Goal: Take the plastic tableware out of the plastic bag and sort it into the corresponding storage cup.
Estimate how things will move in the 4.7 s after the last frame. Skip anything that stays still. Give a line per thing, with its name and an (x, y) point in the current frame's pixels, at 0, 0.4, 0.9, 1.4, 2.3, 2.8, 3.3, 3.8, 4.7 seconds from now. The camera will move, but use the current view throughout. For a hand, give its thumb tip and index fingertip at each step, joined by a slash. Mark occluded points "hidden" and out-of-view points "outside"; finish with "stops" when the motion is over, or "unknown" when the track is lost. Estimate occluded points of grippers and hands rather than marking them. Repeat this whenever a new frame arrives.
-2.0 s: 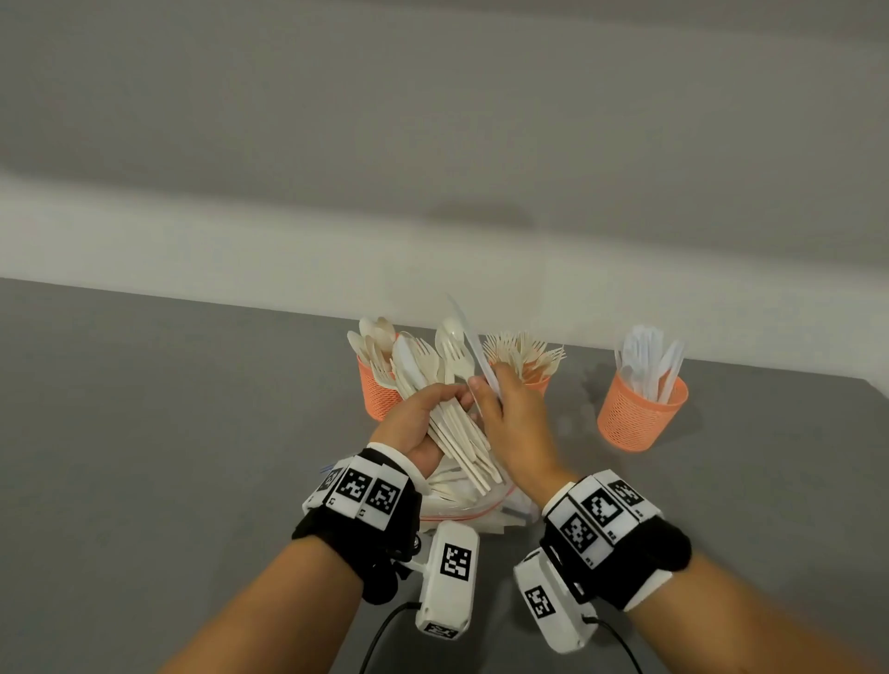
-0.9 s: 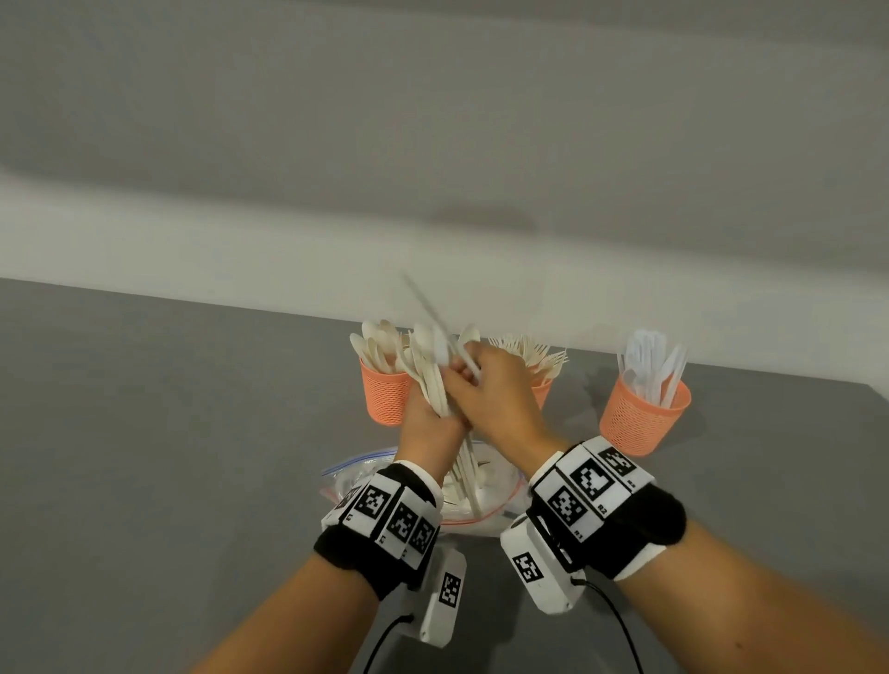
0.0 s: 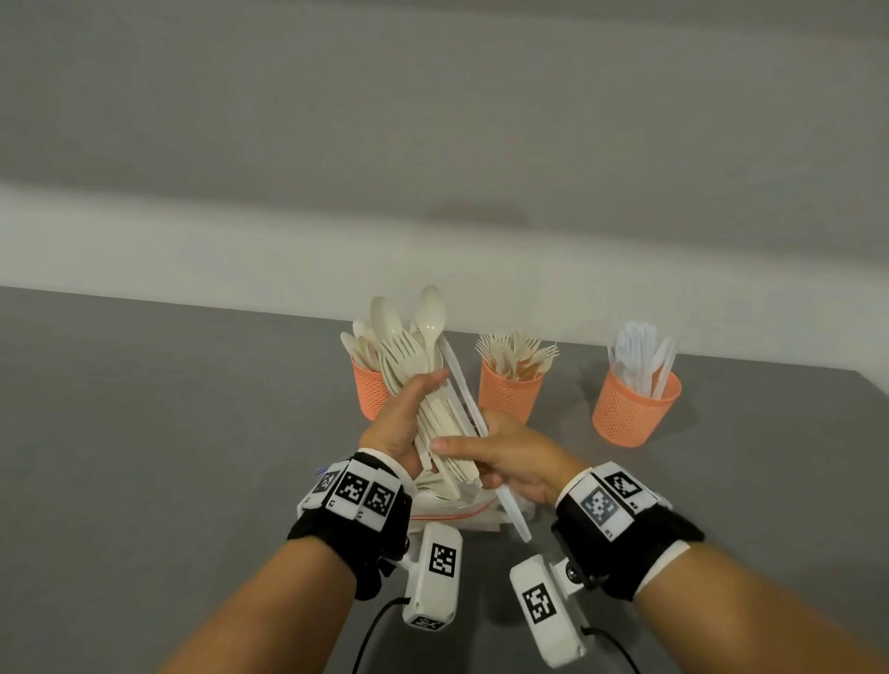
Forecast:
bunch of cream plastic cutlery: (426, 396) (407, 361) (401, 373) (423, 391) (511, 398) (552, 393) (545, 382) (526, 390) (480, 394)
few white plastic knives: (481, 431) (433, 389) (419, 420) (505, 370) (589, 395) (701, 304) (642, 354) hidden hidden
left hand: (452, 372)/(463, 378) (442, 361)/(448, 369) (411, 357)/(440, 366) (439, 378)/(455, 368) (532, 409)/(545, 394) (585, 391)/(573, 370) (585, 383)/(570, 379) (554, 389)/(556, 396) (510, 374)/(519, 385)
right hand: (425, 441)/(423, 426) (423, 421)/(424, 385) (417, 429)/(430, 392) (459, 378)/(463, 381) (593, 411)/(599, 425) (671, 318)/(676, 308) (644, 310)/(639, 302) (542, 373)/(527, 377) (497, 419)/(480, 360)

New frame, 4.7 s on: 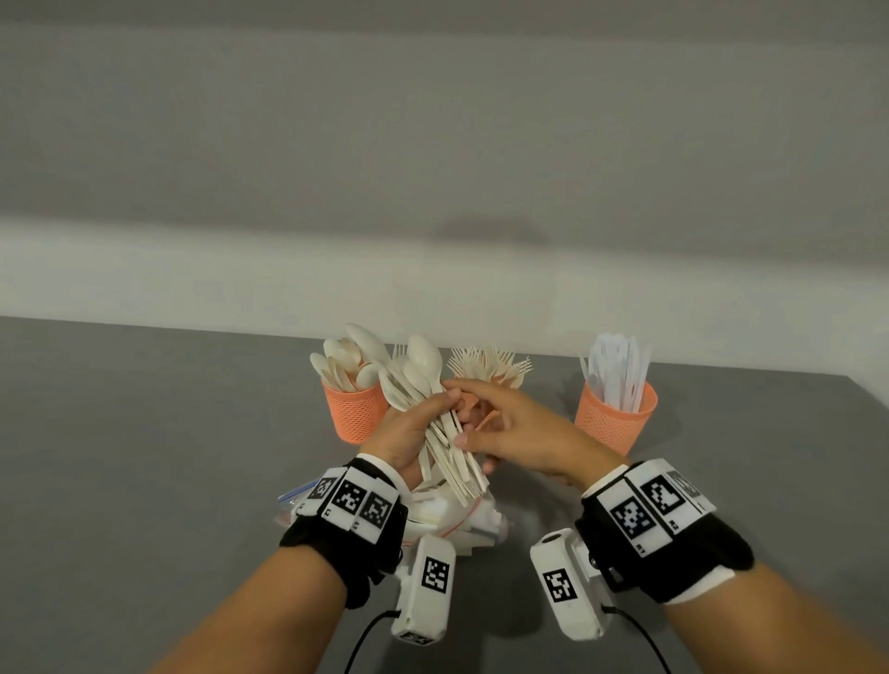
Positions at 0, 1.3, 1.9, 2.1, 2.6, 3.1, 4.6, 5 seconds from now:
bunch of cream plastic cutlery: (433, 414) (364, 403) (412, 398) (413, 402) (409, 429) (412, 459) (384, 380) (378, 370)
few cream plastic forks: hidden (534, 413) (465, 391) (449, 380) (493, 387) (468, 392) (486, 352) (480, 355)
left hand: (464, 393)/(472, 404) (392, 375)/(386, 362) (445, 414)/(445, 413) (453, 431)/(455, 395) (436, 401)/(437, 434) (462, 469)/(455, 467) (414, 367)/(404, 382) (416, 368)/(396, 363)
right hand: (450, 440)/(431, 380) (502, 421)/(497, 430) (416, 407)/(430, 392) (415, 399)/(415, 393) (497, 321)/(490, 333) (418, 381)/(425, 386) (482, 314)/(477, 334) (488, 304)/(483, 322)

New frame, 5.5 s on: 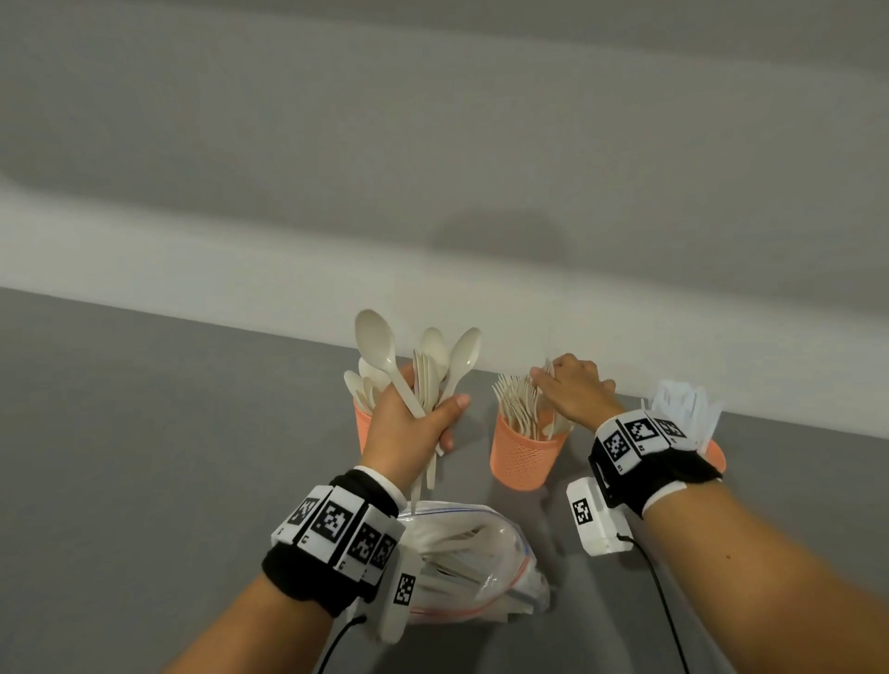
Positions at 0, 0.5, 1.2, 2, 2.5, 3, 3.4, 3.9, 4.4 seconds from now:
bunch of cream plastic cutlery: (424, 395) (427, 393) (445, 336) (395, 359) (386, 388) stops
clear zip plastic bag: (456, 563) (456, 563) (456, 563) (456, 563) (456, 563) (428, 555) (418, 552) (406, 563) (402, 556)
bunch of mixed plastic cutlery: hidden hidden hidden hidden (422, 555) (422, 555) (415, 580) (398, 595) (418, 583)
left hand: (461, 393)/(442, 392) (465, 396)/(452, 407) (428, 366)/(411, 339) (413, 419)/(356, 351) (366, 419)/(343, 385) (382, 562)/(401, 500) (368, 552)/(396, 474) (356, 547)/(370, 486) (376, 535)/(383, 487)
right hand: (536, 367)/(547, 370) (523, 344)/(519, 336) (440, 303)/(431, 311) (398, 305)/(400, 302) (415, 327)/(407, 328) (449, 602)/(455, 536) (446, 585)/(445, 551) (433, 596)/(417, 559) (442, 595)/(438, 565)

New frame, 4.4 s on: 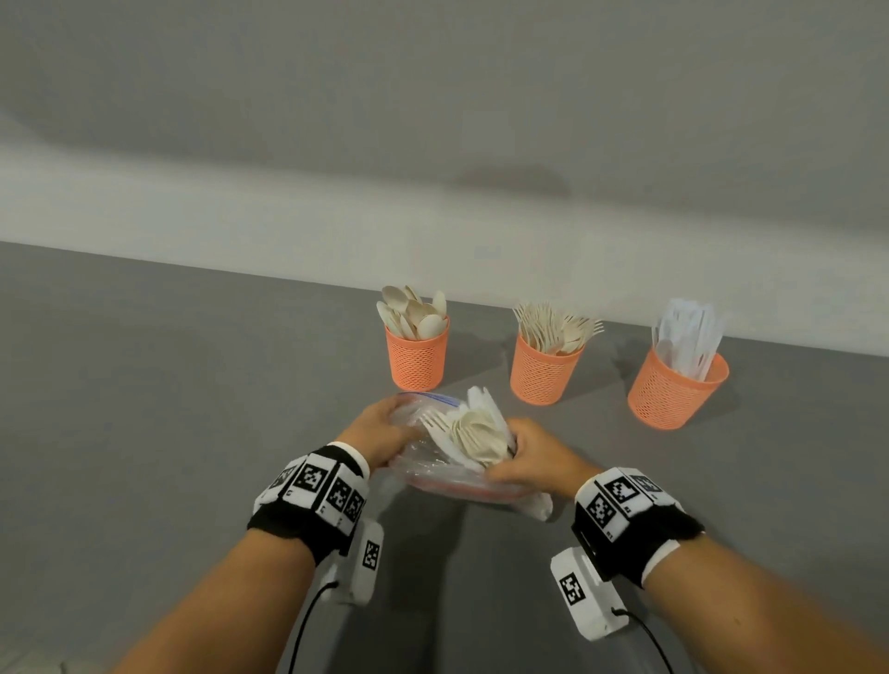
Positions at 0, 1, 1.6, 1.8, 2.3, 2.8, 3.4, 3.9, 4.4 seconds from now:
clear zip plastic bag: (444, 452) (474, 447) (472, 472) stops
bunch of mixed plastic cutlery: (474, 435) (571, 386) (555, 372) (538, 390) (527, 376) (536, 389) (533, 374) (541, 375) (587, 374)
few white plastic knives: hidden hidden hidden hidden (528, 388) (547, 389) (555, 380) (563, 382) (673, 346)
left hand: (421, 435)/(423, 399) (419, 418)/(420, 413) (549, 440)/(512, 358) (543, 431)/(539, 359) (532, 380)/(540, 365) (539, 383)/(549, 378) (531, 361)/(559, 369) (545, 372)/(553, 364) (571, 374)/(575, 366)
right hand: (483, 476)/(477, 454) (537, 377)/(542, 367) (514, 362)/(518, 350) (499, 355)/(486, 355) (524, 368)/(499, 357) (546, 355)/(537, 365) (517, 376)/(520, 369) (551, 373)/(526, 362) (656, 344)/(643, 332)

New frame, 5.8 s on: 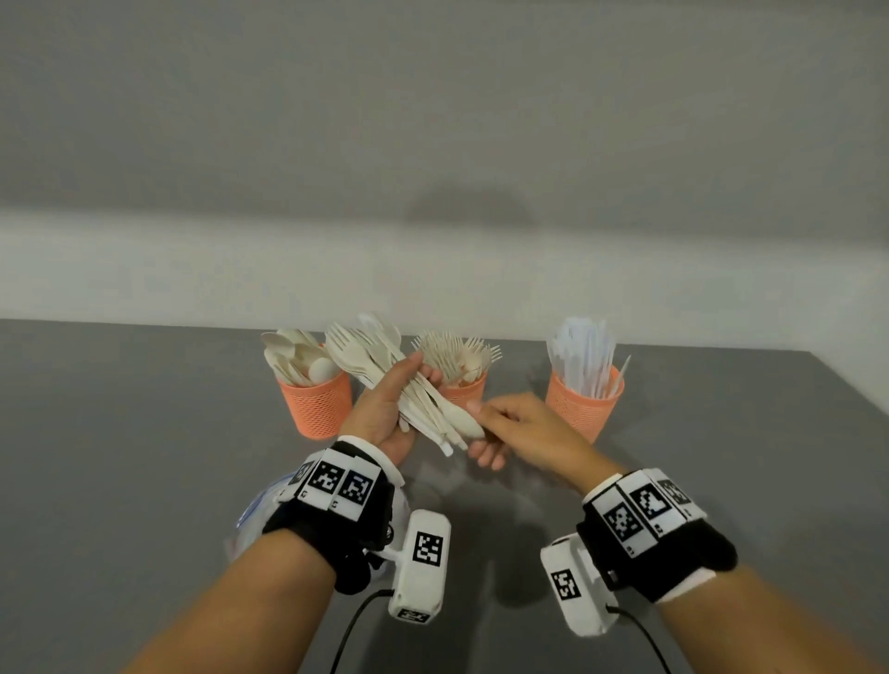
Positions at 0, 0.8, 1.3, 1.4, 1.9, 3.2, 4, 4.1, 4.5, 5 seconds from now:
bunch of mixed plastic cutlery: (403, 386) (337, 388) (322, 390) (317, 391) (333, 404) (406, 446) (430, 432) (436, 433) (455, 424) (463, 429)
few white knives with a spoon: hidden (406, 414) (400, 427) (411, 429) (436, 459) (494, 396) (697, 301) (669, 309) (581, 358) (584, 360)
cream plastic fork: hidden hidden hidden hidden hidden (459, 434) (571, 537) stops
left hand: (424, 353)/(423, 367) (364, 357)/(350, 360) (348, 362)/(327, 350) (342, 365)/(323, 355) (349, 373)/(340, 361) (430, 403)/(422, 420) (453, 395)/(444, 400) (459, 394)/(453, 399) (479, 385)/(478, 388) (488, 391)/(483, 399)
right hand: (467, 404)/(460, 428) (436, 426)/(422, 423) (429, 442)/(419, 452) (444, 450)/(441, 456) (434, 459)/(422, 476) (473, 407)/(458, 399) (671, 290)/(651, 323) (634, 302)/(622, 334) (583, 329)/(568, 340) (609, 362)/(595, 352)

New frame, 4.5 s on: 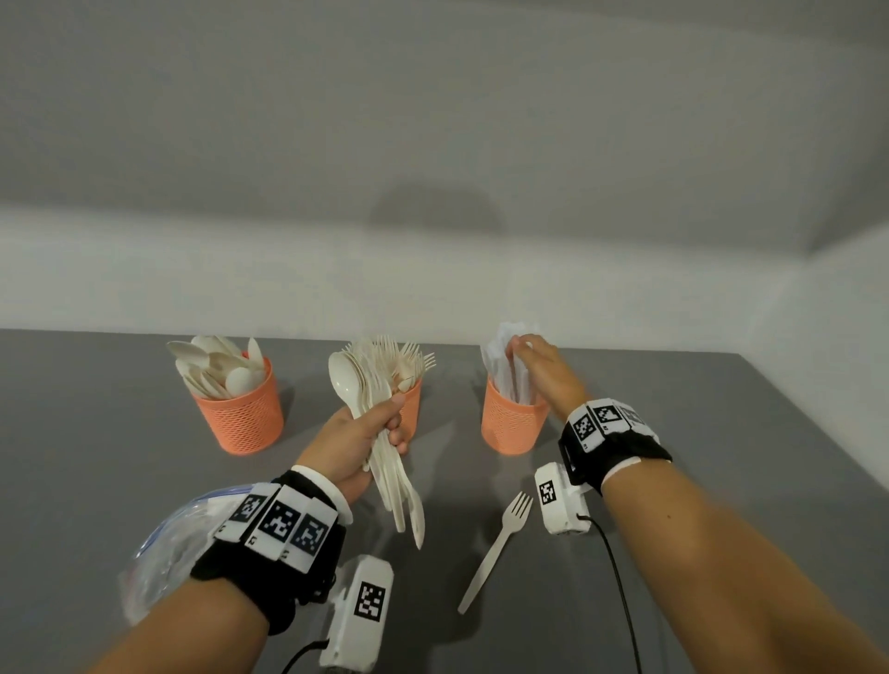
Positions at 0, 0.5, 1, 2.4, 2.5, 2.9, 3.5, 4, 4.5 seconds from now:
bunch of mixed plastic cutlery: (378, 438) (385, 443) (392, 443) (388, 467) (385, 470) (386, 476) (356, 467) (340, 455) (337, 477)
cream plastic fork: (496, 550) (496, 550) (496, 550) (493, 574) (495, 579) (476, 574) (425, 474) (410, 450) (396, 413)
left hand: (405, 396)/(403, 399) (414, 402)/(407, 411) (421, 404)/(414, 413) (415, 436)/(417, 431) (410, 436)/(410, 431) (412, 442)/(418, 447) (389, 428)/(395, 428) (373, 423)/(382, 417) (348, 499)/(374, 464)
right hand: (517, 335)/(505, 346) (546, 368)/(532, 358) (543, 350)/(529, 354) (496, 526)/(509, 526) (502, 532)/(504, 524) (418, 502)/(428, 540) (400, 440)/(403, 441) (395, 399)/(386, 417) (354, 385)/(381, 403)

